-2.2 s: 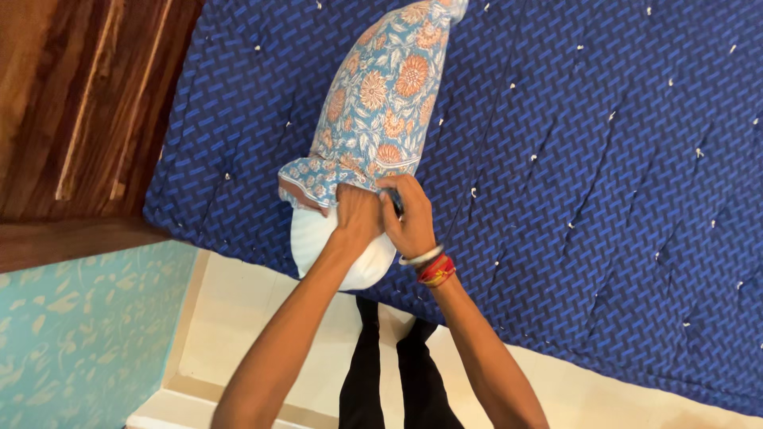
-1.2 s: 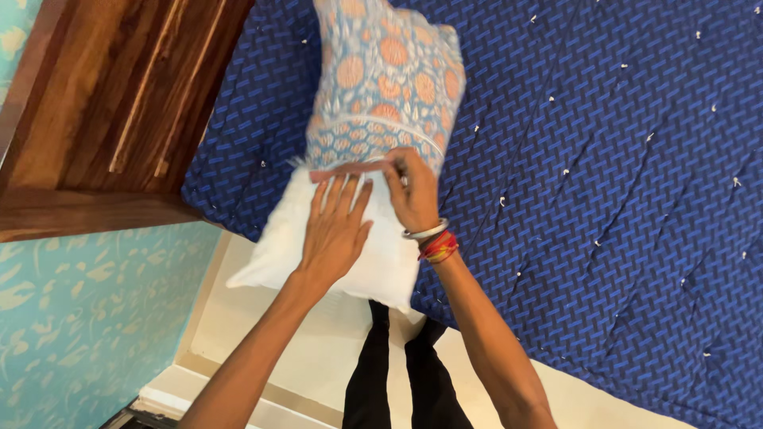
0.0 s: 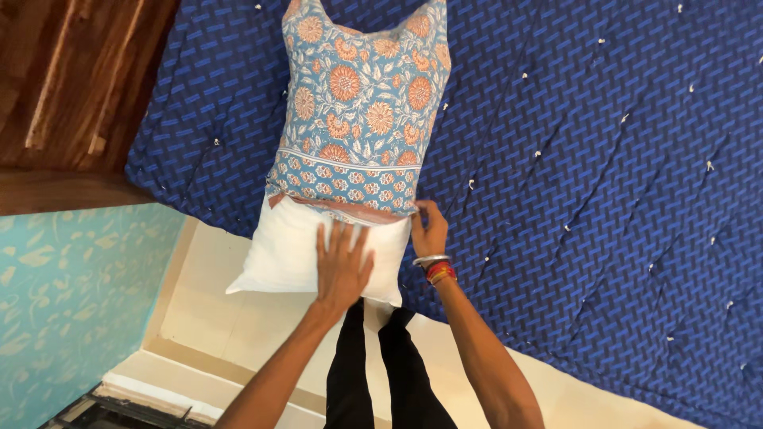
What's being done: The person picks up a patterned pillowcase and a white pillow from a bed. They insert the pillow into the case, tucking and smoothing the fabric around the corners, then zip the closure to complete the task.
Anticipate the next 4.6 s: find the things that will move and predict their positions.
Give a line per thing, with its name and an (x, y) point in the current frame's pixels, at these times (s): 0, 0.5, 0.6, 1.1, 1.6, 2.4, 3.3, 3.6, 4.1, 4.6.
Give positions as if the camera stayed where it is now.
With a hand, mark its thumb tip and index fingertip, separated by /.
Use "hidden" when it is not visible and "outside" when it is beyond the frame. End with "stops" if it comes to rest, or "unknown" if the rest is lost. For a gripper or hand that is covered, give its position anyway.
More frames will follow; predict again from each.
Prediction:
blue and orange floral pillowcase: (358, 113) (355, 106) (359, 104) (369, 120) (346, 100) (352, 112) (314, 103) (322, 107) (337, 125) (316, 128)
white pillow: (320, 253) (312, 247) (313, 240) (298, 235) (345, 255) (372, 265) (305, 241) (303, 245) (298, 254) (290, 259)
left hand: (371, 252)/(363, 223) (381, 236)/(379, 212) (379, 226)/(376, 214) (373, 243)/(378, 219) (340, 221)/(328, 186) (379, 226)/(375, 206) (361, 246)/(355, 212) (369, 233)/(362, 210) (364, 228)/(360, 217) (379, 249)/(369, 227)
right hand: (414, 210)/(414, 202) (395, 221)/(390, 211) (388, 226)/(384, 219) (402, 226)/(410, 206) (388, 209)/(386, 195) (370, 222)/(373, 214) (377, 196)/(372, 182) (369, 201)/(369, 194) (366, 239)/(370, 239) (384, 209)/(378, 214)

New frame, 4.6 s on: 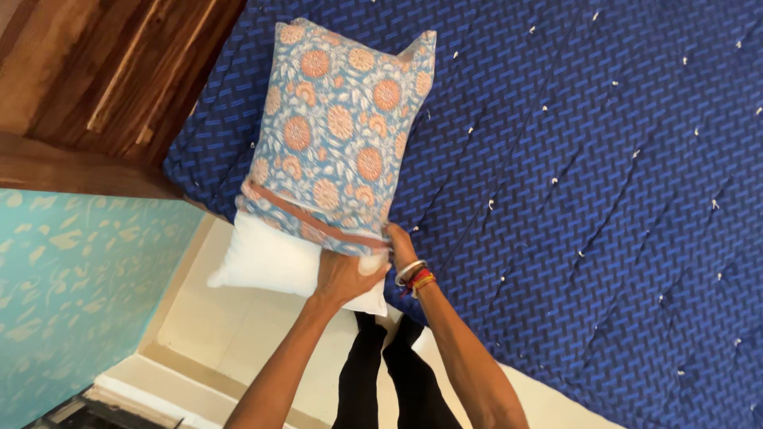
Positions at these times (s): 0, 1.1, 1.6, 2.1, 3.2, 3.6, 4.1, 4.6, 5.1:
blue and orange floral pillowcase: (336, 141) (380, 241) (410, 249) (405, 248) (418, 230) (429, 257) (450, 271) (422, 250) (414, 183)
white pillow: (292, 265) (357, 333) (326, 350) (342, 370) (331, 284) (345, 358) (360, 373) (333, 345) (308, 252)
left hand: (385, 264)/(379, 242) (385, 292)/(385, 273) (316, 309)/(325, 280) (380, 372)/(386, 294) (348, 238)/(323, 169) (321, 357)/(324, 324) (403, 366)/(405, 337) (391, 332)/(392, 312) (393, 241)/(394, 222)
right hand: (388, 228)/(380, 232) (431, 280)/(424, 285) (408, 272)/(406, 268) (421, 262)/(422, 258) (425, 272)/(417, 277) (426, 284)/(423, 286) (404, 313)/(407, 314) (378, 318)/(385, 320) (335, 262)/(339, 277)

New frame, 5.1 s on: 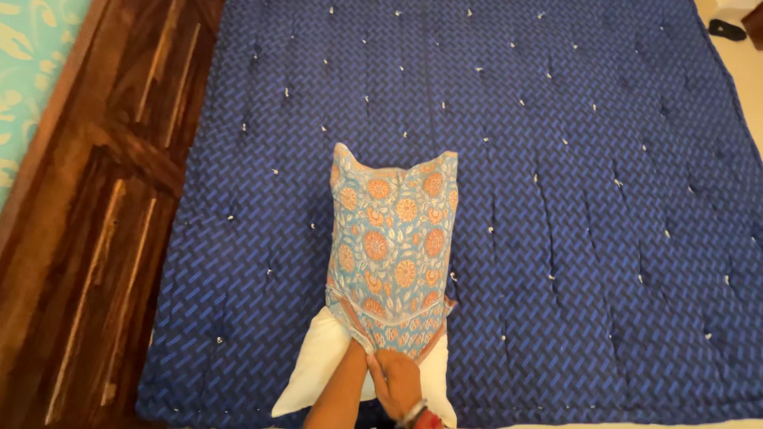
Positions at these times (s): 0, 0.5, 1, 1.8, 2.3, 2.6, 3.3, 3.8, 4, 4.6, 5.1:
blue and orange floral pillowcase: (391, 250) (387, 237) (386, 196) (388, 219) (388, 228) (379, 230) (393, 197) (366, 201) (352, 207) (358, 201) (341, 210)
white pillow: (340, 363) (367, 353) (375, 322) (378, 366) (368, 375) (367, 377) (384, 340) (360, 333) (352, 333) (351, 331) (339, 338)
left hand: (402, 306)/(393, 289) (365, 317)/(358, 295) (365, 317)/(350, 290) (370, 245)/(367, 240) (367, 257)/(366, 255) (378, 262)/(365, 261) (381, 252)/(373, 249) (335, 257)/(319, 223) (351, 248)/(338, 215) (350, 237)/(350, 232) (339, 238)/(326, 238)
right hand: (370, 359)/(380, 369) (417, 317)/(419, 302) (438, 258)/(437, 254) (401, 232)/(403, 227) (398, 259)/(400, 259) (389, 265)/(396, 262) (405, 248)/(414, 250) (399, 233)/(402, 211) (374, 241)/(373, 232) (385, 244)/(384, 238) (407, 230)/(414, 219)

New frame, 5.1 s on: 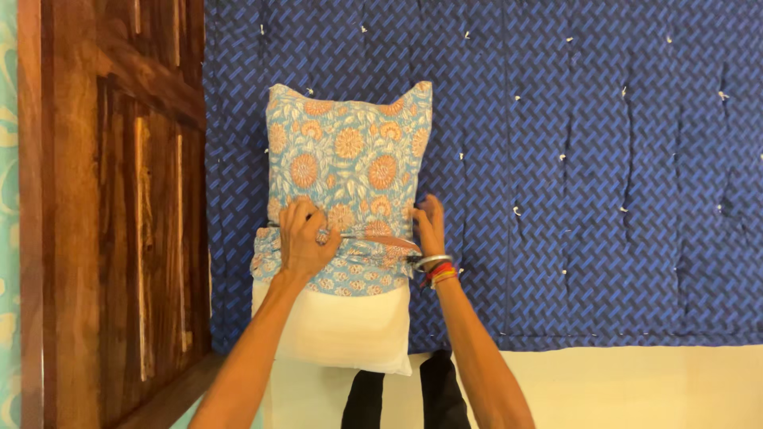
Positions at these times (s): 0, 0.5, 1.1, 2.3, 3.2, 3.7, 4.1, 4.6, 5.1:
blue and orange floral pillowcase: (343, 188) (408, 185) (406, 191) (401, 185) (372, 197) (373, 185) (347, 180) (336, 178) (362, 162)
white pillow: (337, 328) (350, 347) (357, 348) (371, 357) (352, 359) (353, 340) (320, 336) (311, 321) (347, 334)
left hand: (339, 227)/(325, 228) (378, 216)/(380, 185) (363, 210)/(365, 207) (393, 217)/(388, 209) (360, 251)/(360, 226) (357, 235)/(356, 228) (316, 223)/(304, 187) (309, 221)/(300, 203) (346, 276)/(327, 227)
right hand: (417, 208)/(427, 195) (410, 208)/(415, 209) (422, 227)/(422, 225) (418, 217)/(421, 213) (372, 246)/(377, 223) (370, 232)/(377, 229) (386, 218)/(387, 192) (369, 219)/(371, 213) (370, 268)/(382, 225)

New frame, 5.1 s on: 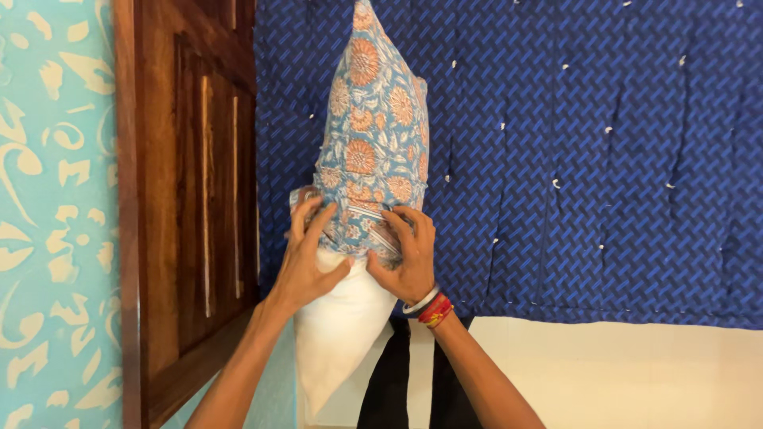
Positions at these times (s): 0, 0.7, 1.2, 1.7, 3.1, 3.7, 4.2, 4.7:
blue and orange floral pillowcase: (371, 143) (358, 134) (358, 141) (352, 137) (407, 128) (393, 143) (408, 143) (409, 145)
white pillow: (342, 316) (346, 297) (345, 290) (351, 280) (397, 263) (406, 275) (399, 266) (384, 270)
left hand: (347, 258)/(331, 208) (330, 257)/(332, 226) (340, 245)/(343, 232) (337, 245)/(340, 233) (370, 225)/(370, 207) (381, 264)/(383, 257) (382, 241)/(384, 225) (339, 244)/(350, 220)
right hand: (370, 252)/(385, 211) (379, 235)/(374, 229) (366, 247)/(374, 238) (375, 246)/(377, 220) (398, 257)/(416, 212) (415, 267)/(417, 251) (433, 238)/(438, 243) (428, 257)/(447, 234)

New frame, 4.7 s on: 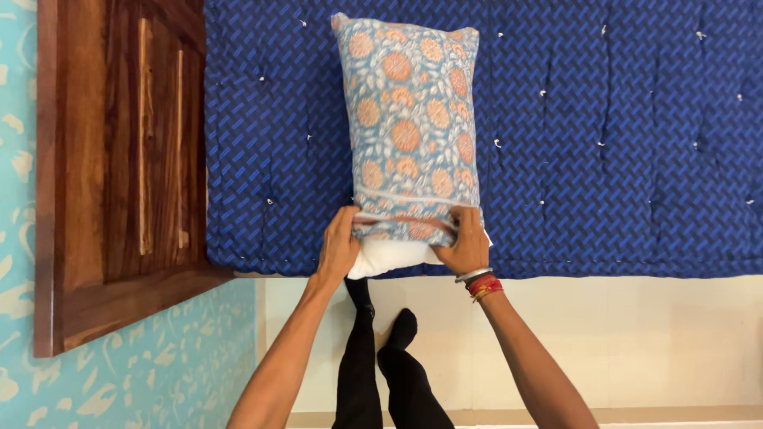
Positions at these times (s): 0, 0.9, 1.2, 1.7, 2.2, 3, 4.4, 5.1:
blue and orange floral pillowcase: (410, 131) (496, 120) (494, 128) (492, 132) (495, 139) (487, 144) (477, 144) (502, 149)
white pillow: (396, 255) (475, 256) (463, 262) (462, 259) (406, 204) (402, 238) (454, 260) (496, 271)
left hand: (349, 234)/(358, 210) (473, 228)/(473, 215) (461, 229)/(460, 225) (453, 236)/(460, 227) (488, 240)/(499, 232) (454, 248)/(464, 232) (432, 241)/(432, 237) (412, 239)/(416, 230)
right hand: (436, 239)/(454, 215) (492, 236)/(498, 227) (479, 250)/(487, 226) (477, 245)/(492, 238) (477, 247)/(482, 245) (463, 245)/(469, 231) (491, 250)/(496, 249) (433, 252)/(446, 219)

